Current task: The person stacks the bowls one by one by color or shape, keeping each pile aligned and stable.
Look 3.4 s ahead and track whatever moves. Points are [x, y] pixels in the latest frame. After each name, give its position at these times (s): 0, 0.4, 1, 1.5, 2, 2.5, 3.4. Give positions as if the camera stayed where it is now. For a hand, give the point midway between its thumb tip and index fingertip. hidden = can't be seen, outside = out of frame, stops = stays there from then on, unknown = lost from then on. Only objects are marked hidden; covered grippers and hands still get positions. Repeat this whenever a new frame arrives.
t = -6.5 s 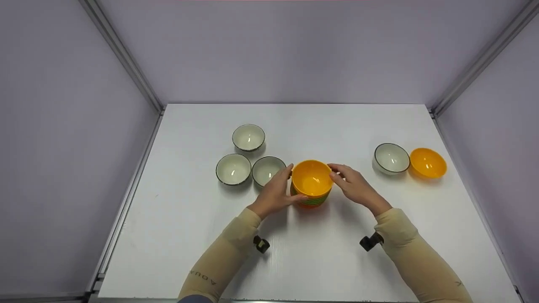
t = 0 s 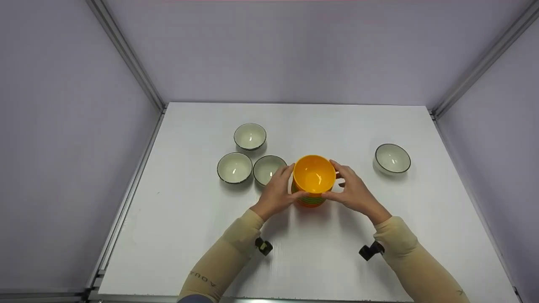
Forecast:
stack of orange, green and yellow plastic bowls: [312, 199] [312, 199] [312, 199] [312, 199] [312, 199] [311, 199] [312, 174]
yellow plastic bowl: [314, 174] [314, 174] [314, 175] [314, 176] [314, 175] [313, 175] [314, 153]
left hand: [301, 178] [302, 178] [301, 179] [299, 180] [294, 199] [299, 199] [302, 181]
right hand: [323, 177] [323, 177] [323, 178] [326, 178] [325, 195] [322, 195] [321, 174]

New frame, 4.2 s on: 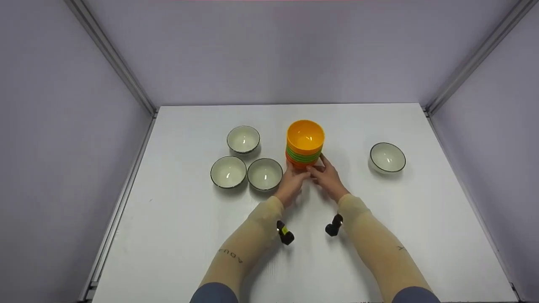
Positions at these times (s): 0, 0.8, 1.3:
left hand: [301, 163] [300, 173] [282, 194]
right hand: [312, 159] [311, 159] [306, 178]

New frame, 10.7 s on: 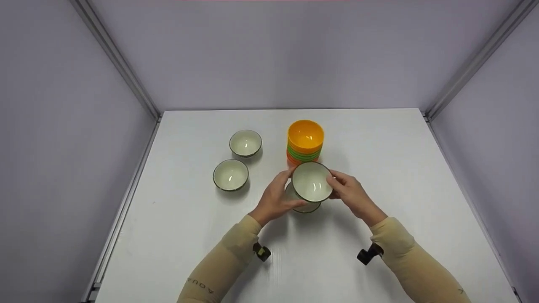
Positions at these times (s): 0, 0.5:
white ceramic bowl with dark rim: [312, 182] [306, 190]
right hand: [323, 175] [314, 193]

